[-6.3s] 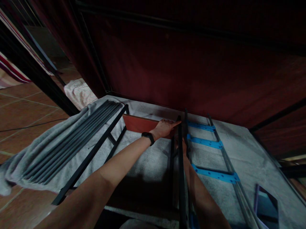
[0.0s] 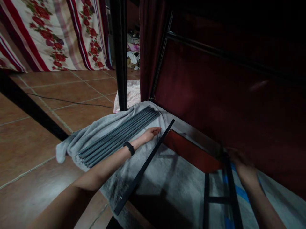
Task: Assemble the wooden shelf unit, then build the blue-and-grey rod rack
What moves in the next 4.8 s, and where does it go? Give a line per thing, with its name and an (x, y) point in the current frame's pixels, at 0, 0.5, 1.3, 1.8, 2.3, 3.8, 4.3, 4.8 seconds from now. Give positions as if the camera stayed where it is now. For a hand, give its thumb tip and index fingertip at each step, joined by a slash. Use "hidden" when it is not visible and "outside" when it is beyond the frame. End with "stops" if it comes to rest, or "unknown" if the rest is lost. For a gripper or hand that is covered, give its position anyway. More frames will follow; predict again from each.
small dark screw: (131, 147) (131, 147) (131, 147) (131, 147) (131, 147) hidden (165, 128) (170, 129)
left hand: (161, 133)/(162, 130) (172, 137)/(170, 139) (176, 132)/(176, 125) (174, 134)/(176, 132) (174, 137)/(177, 136) unknown
right hand: (230, 153)/(226, 150) (187, 143)/(187, 142) (190, 142)/(190, 142) stops

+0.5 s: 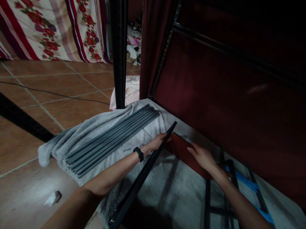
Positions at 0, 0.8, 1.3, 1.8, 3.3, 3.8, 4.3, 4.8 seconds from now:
small dark screw: (128, 149) (128, 149) (128, 149) (128, 149) hidden (166, 130) (171, 131) (171, 131)
left hand: (173, 141)/(171, 143) (179, 136)/(178, 128) (176, 138)/(178, 135) (176, 141)/(178, 140) unknown

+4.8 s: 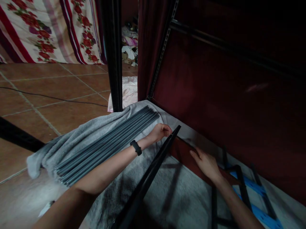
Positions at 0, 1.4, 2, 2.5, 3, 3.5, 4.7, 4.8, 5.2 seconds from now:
left hand: (169, 135)/(171, 135) (174, 136)/(174, 133) (175, 133)/(175, 134) (176, 136)/(172, 134) (177, 134)/(173, 134) stops

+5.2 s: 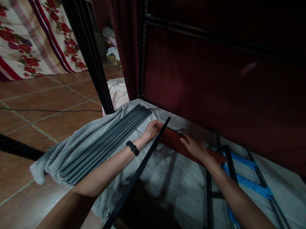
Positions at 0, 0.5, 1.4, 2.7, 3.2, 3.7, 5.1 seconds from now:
left hand: (165, 125)/(163, 127) (165, 125)/(163, 127) (164, 126)/(163, 127) (163, 128)/(163, 128) (159, 133)/(158, 135) (157, 140)/(158, 140) (156, 141)/(157, 142)

